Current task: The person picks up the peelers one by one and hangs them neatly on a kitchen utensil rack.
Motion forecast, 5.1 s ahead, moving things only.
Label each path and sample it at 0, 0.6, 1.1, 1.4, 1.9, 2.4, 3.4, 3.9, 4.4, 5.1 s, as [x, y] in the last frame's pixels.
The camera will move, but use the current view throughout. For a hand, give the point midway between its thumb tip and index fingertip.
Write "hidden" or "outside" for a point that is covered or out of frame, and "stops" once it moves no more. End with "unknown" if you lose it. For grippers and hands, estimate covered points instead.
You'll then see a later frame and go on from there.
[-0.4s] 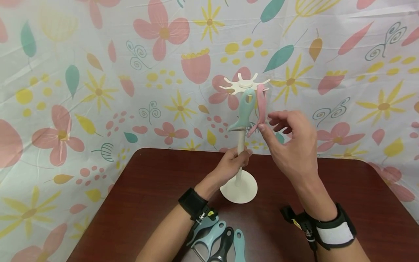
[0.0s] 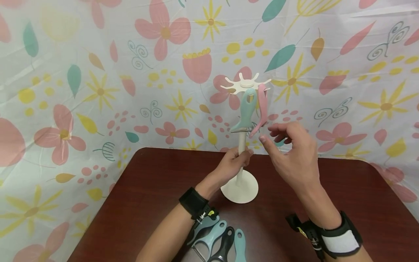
light blue peeler: [240, 247] [240, 247] [240, 247] [240, 247] [240, 247] [240, 247] [239, 245] [239, 245] [239, 244] [243, 239]
right hand: [272, 134] [272, 154] [267, 171] [262, 179] [253, 198] [244, 231] [249, 251] [248, 253] [247, 254] [252, 247]

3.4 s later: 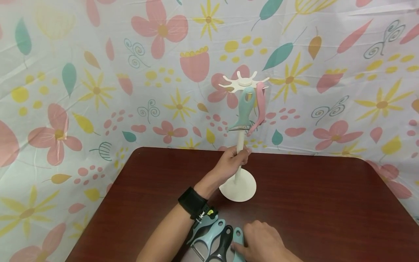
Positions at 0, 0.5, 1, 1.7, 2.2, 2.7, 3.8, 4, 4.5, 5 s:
light blue peeler: [238, 244] [238, 243] [238, 243] [241, 237] [246, 223] [252, 208] [274, 166] [278, 156] [287, 129] [289, 107]
right hand: [247, 250] [247, 251] [246, 253] [250, 246] [253, 227] [257, 210] [279, 165] [284, 156] [292, 130] [294, 108]

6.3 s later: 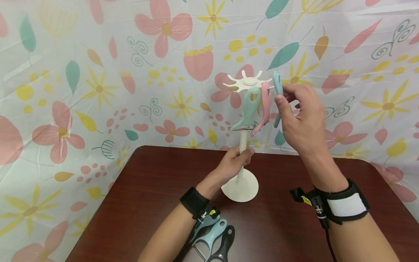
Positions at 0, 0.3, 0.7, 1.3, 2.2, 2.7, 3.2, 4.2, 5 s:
light blue peeler: [279, 92] [275, 92] [273, 93] [269, 99] [269, 104] stops
right hand: [284, 91] [280, 91] [278, 92] [277, 97] [261, 129] [241, 140] [237, 143] [243, 139] [243, 140]

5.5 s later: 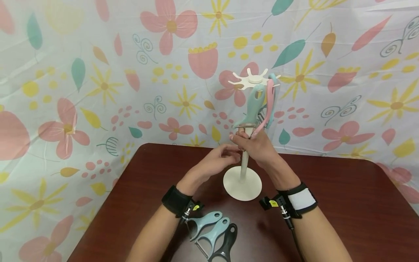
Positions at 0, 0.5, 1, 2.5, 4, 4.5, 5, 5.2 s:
light blue peeler: [205, 221] [205, 221] [205, 221] [209, 218] [211, 196] [216, 182] [225, 170] [227, 166]
left hand: [246, 154] [236, 176] [228, 195] [212, 218] [214, 199] [219, 184] [228, 173] [230, 170]

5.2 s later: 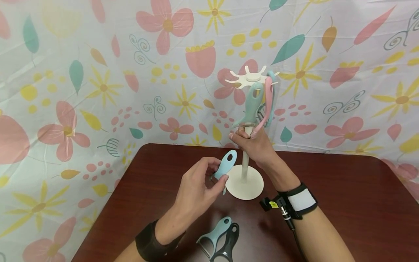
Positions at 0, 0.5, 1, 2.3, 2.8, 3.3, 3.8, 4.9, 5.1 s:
light blue peeler: [225, 167] [227, 158] [232, 144] [232, 114] [235, 107] [238, 104] stops
left hand: [229, 170] [233, 160] [237, 148] [238, 119] [240, 112] [244, 109] [245, 110] [239, 116] [236, 119]
right hand: [246, 139] [246, 137] [247, 136] [241, 133] [238, 132] [245, 136] stops

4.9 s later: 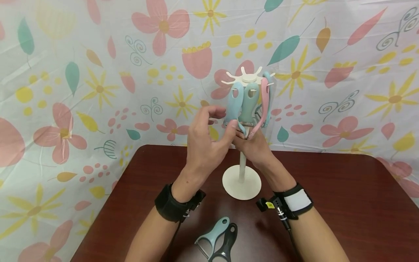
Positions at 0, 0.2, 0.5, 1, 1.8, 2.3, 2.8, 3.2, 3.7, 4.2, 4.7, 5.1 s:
left hand: [235, 116] [233, 119] [231, 127] [230, 146] [231, 172] [232, 188] [227, 200] [226, 210] [224, 219] [223, 222] [223, 227] [221, 230]

